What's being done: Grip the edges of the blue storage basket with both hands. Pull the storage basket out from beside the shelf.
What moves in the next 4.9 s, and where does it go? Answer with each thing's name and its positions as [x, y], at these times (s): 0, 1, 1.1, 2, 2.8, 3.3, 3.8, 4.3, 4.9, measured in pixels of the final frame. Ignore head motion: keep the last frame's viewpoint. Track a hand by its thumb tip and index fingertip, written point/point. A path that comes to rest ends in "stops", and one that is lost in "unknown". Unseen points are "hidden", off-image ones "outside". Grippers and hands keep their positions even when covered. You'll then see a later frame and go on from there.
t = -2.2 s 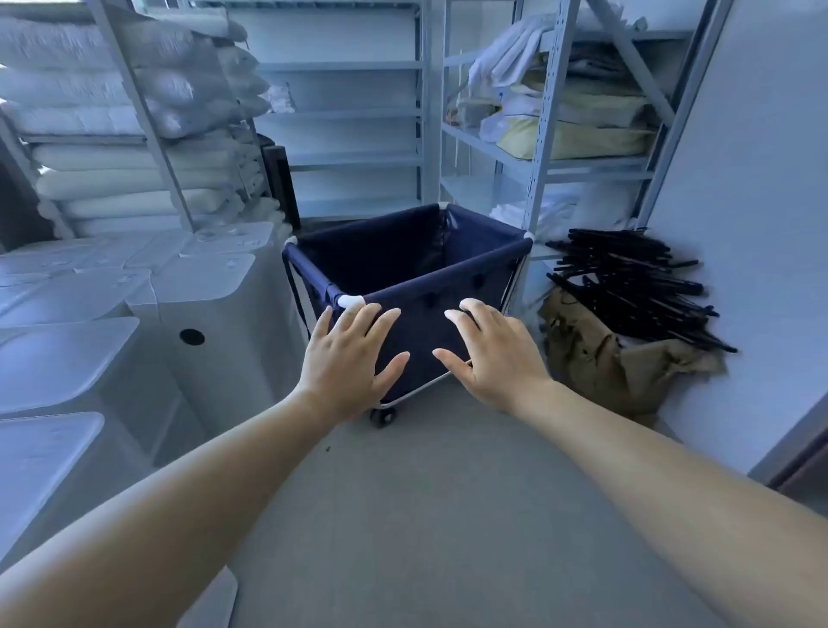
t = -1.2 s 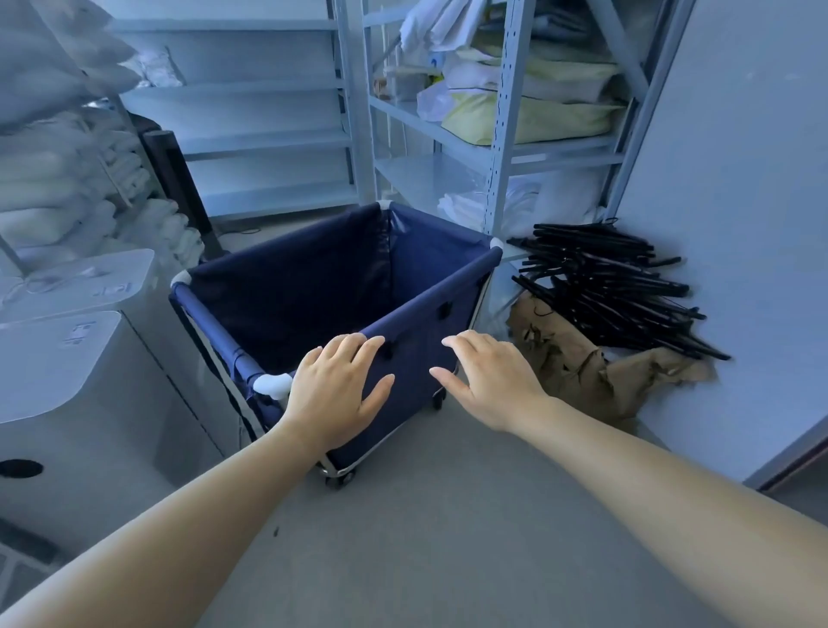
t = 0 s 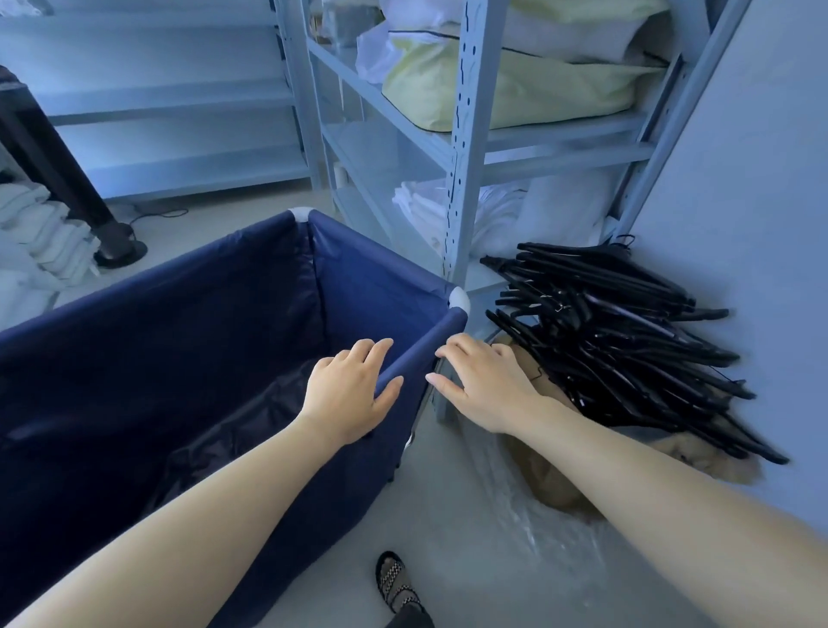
blue fabric storage basket on wheels: [220, 408] [220, 408] [220, 408] [217, 412] [198, 449] [183, 476] [180, 489] [190, 508] [197, 513]
left hand: [397, 375]/[385, 340] [408, 333]/[391, 332] [418, 330]/[401, 332] [425, 357]/[410, 345] [408, 413]/[396, 399] [395, 469]/[384, 445] [416, 396]/[409, 397] [402, 333]/[387, 341] [364, 298]/[344, 306]
right hand: [428, 371]/[438, 358] [442, 324]/[442, 321] [446, 324]/[445, 321] [450, 337]/[431, 327] [466, 361]/[436, 350] [454, 361]/[432, 354] [448, 366]/[422, 359] [405, 313]/[379, 306] [359, 286]/[343, 284]

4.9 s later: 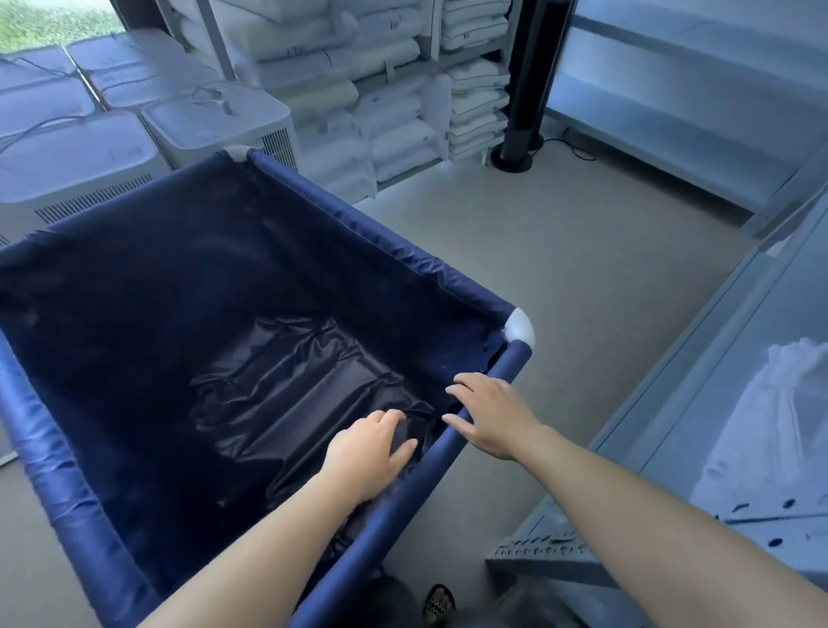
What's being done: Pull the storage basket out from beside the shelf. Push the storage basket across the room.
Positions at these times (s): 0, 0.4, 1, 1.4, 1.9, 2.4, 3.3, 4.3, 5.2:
blue fabric storage basket on wheels: [252, 375] [251, 351] [249, 330] [270, 315] [287, 307] [324, 320] [335, 323] [299, 318] [289, 296]
left hand: [415, 433]/[404, 409] [365, 330]/[354, 314] [317, 279]/[305, 268] [372, 257]/[355, 253] [408, 238]/[390, 240] [432, 229]/[414, 245] [448, 266]/[432, 271] [394, 279]/[387, 306] [392, 287]/[389, 303]
right hand: [444, 412]/[448, 386] [421, 322]/[424, 302] [409, 269]/[406, 255] [419, 258]/[407, 250] [420, 228]/[398, 232] [413, 216]/[389, 222] [419, 254]/[388, 255] [356, 235]/[336, 243] [356, 237]/[336, 244]

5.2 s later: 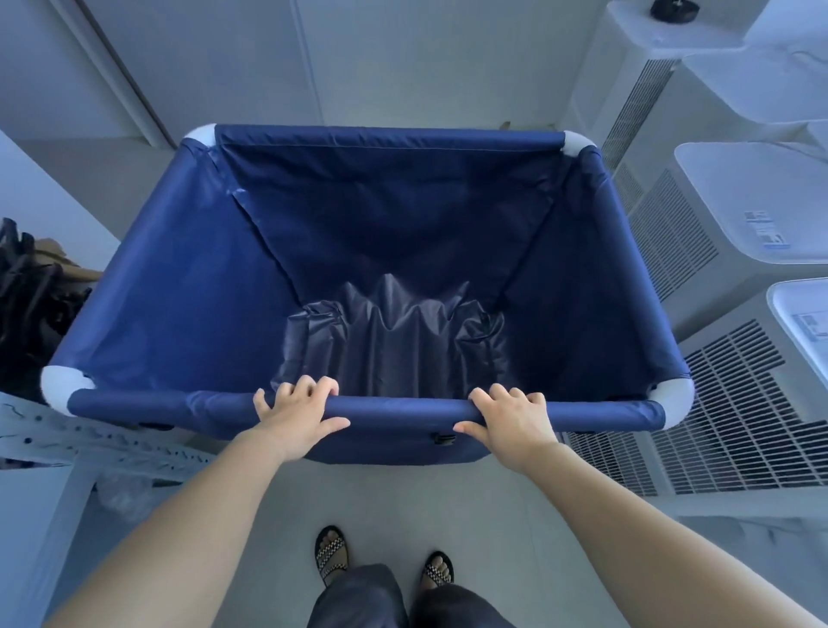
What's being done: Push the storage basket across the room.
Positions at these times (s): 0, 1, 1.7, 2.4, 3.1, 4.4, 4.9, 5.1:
blue fabric storage basket on wheels: [382, 285] [380, 260] [384, 257] [378, 250] [445, 249] [464, 244] [451, 222] [444, 213]
left hand: [345, 411]/[333, 398] [425, 412]/[436, 367] [389, 398]/[411, 365] [410, 395]/[405, 355] [598, 388]/[564, 370] [533, 411]/[517, 381] [475, 399]/[469, 363] [456, 391]/[455, 357]
right hand: [455, 420]/[477, 401] [521, 419]/[536, 405] [490, 423]/[510, 410] [556, 410]/[559, 380] [606, 352]/[579, 330] [579, 362]/[542, 337] [535, 359]/[505, 331] [518, 354]/[492, 321]

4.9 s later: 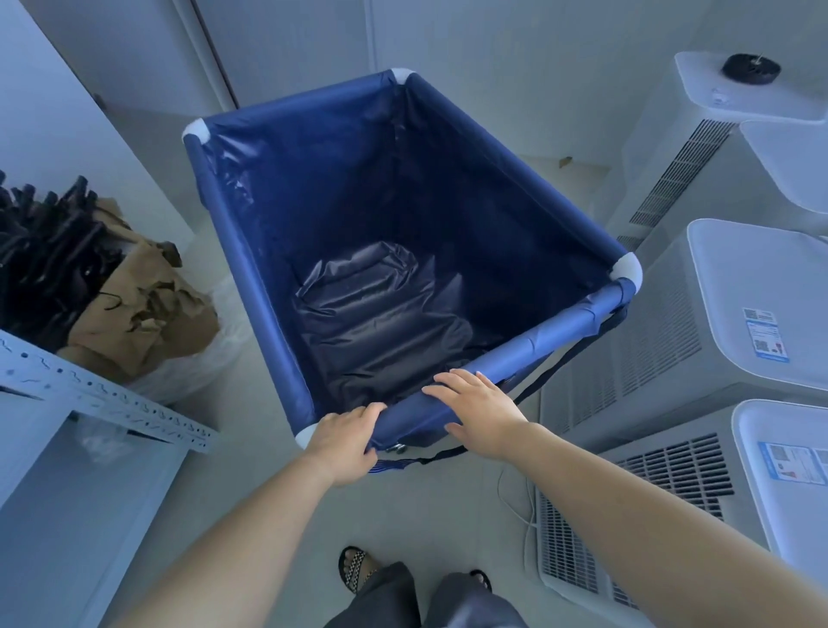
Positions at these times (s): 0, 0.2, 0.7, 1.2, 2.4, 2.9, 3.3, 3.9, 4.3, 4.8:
blue fabric storage basket on wheels: [395, 259] [392, 248] [391, 237] [401, 205] [411, 146] [400, 109] [395, 92] [395, 73] stops
left hand: [375, 441]/[384, 402] [360, 427]/[373, 392] [345, 395]/[350, 369] [337, 355]/[329, 332] [362, 253]/[353, 247] [360, 205]/[353, 202] [357, 188]/[349, 184] [358, 146]/[348, 161] [359, 145]/[351, 156] [354, 151]/[354, 158]
right hand: [446, 416]/[424, 379] [431, 406]/[417, 366] [404, 390]/[411, 343] [399, 339]/[398, 312] [422, 247]/[427, 236] [409, 197]/[420, 195] [405, 178]/[418, 177] [413, 154]/[427, 158] stops

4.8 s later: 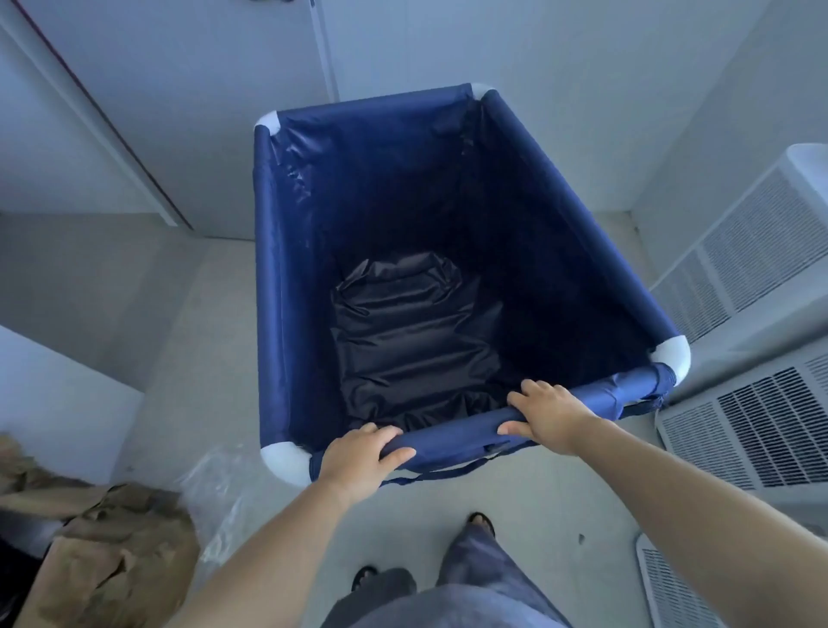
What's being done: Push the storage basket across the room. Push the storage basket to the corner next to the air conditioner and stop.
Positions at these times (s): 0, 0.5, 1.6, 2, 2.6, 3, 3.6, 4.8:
blue fabric storage basket on wheels: [433, 278] [434, 329] [510, 546] outside outside outside [490, 508] [492, 272]
left hand: [408, 443]/[400, 432] [407, 524]/[393, 506] outside outside outside outside outside [397, 398]/[408, 379]
right hand: [497, 423]/[512, 404] [509, 503]/[532, 479] outside outside outside outside outside [495, 428]/[525, 412]

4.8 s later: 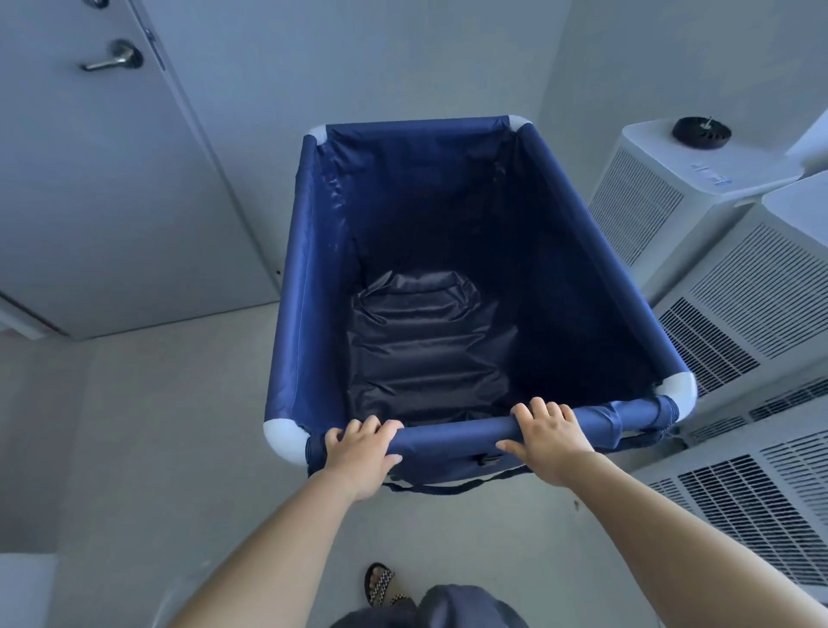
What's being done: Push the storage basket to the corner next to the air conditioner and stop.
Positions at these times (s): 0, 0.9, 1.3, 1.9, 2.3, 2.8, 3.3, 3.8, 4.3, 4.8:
blue fabric storage basket on wheels: [446, 291] [448, 199] [448, 165] [450, 136] [456, 125] [472, 115] [481, 113] [462, 123] [442, 145] [430, 177]
left hand: [396, 444]/[398, 421] [385, 307]/[388, 296] [392, 261]/[392, 255] [393, 217]/[396, 215] [394, 195]/[399, 193] [398, 174]/[405, 173] [400, 170]/[406, 170] [394, 184]/[399, 182] [373, 218]/[378, 215] [352, 259]/[351, 247]
right hand: [498, 437]/[517, 411] [462, 311]/[483, 302] [458, 269]/[478, 264] [450, 227]/[472, 226] [446, 209]/[469, 210] [446, 192]/[468, 195] [447, 188]/[468, 193] [441, 200]/[464, 201] [428, 236]/[452, 235] [431, 275]/[445, 269]

